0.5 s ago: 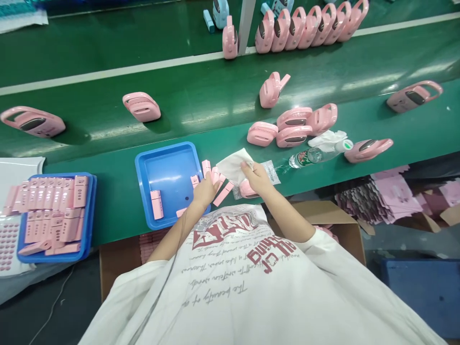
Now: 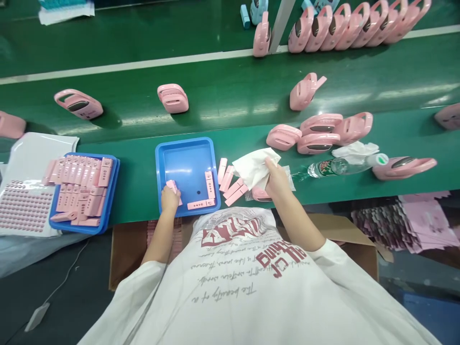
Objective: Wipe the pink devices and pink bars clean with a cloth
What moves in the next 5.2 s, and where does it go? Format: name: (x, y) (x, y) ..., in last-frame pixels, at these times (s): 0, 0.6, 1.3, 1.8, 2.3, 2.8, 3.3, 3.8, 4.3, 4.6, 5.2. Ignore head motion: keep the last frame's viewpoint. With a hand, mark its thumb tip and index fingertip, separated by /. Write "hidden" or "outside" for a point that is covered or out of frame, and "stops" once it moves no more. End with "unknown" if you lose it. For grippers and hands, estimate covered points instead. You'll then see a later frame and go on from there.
white cloth: (254, 167) (220, 169) (246, 161) (252, 159) (222, 160) (241, 156) (260, 165) (273, 176) (258, 136) (238, 140) (257, 158)
bunch of pink bars: (173, 191) (221, 194) (233, 179) (242, 184) (225, 192) (223, 172) (231, 169) (234, 152) (234, 152) hidden hidden
pink device with handle: (173, 98) (173, 98) (173, 98) (173, 98) (173, 98) (173, 98) (173, 98) (215, 77) (235, 91) (231, 124) hidden
left hand: (179, 191)/(174, 186) (189, 165)/(229, 168) (217, 171)/(224, 160) (219, 164)/(235, 174) (216, 162)/(236, 170) (214, 151)/(233, 169) (236, 167)/(231, 163) (206, 95)/(205, 85) (216, 111)/(216, 106) (225, 127)/(218, 121) (226, 128)/(221, 120)
right hand: (265, 157)/(260, 158) (221, 186)/(206, 180) (262, 147)/(252, 150) (266, 151)/(249, 153) (227, 191)/(206, 183) (244, 164)/(227, 162) (269, 155)/(265, 155) (283, 166)/(280, 164) (257, 141)/(247, 144) (230, 164)/(217, 134) (243, 172)/(228, 155)

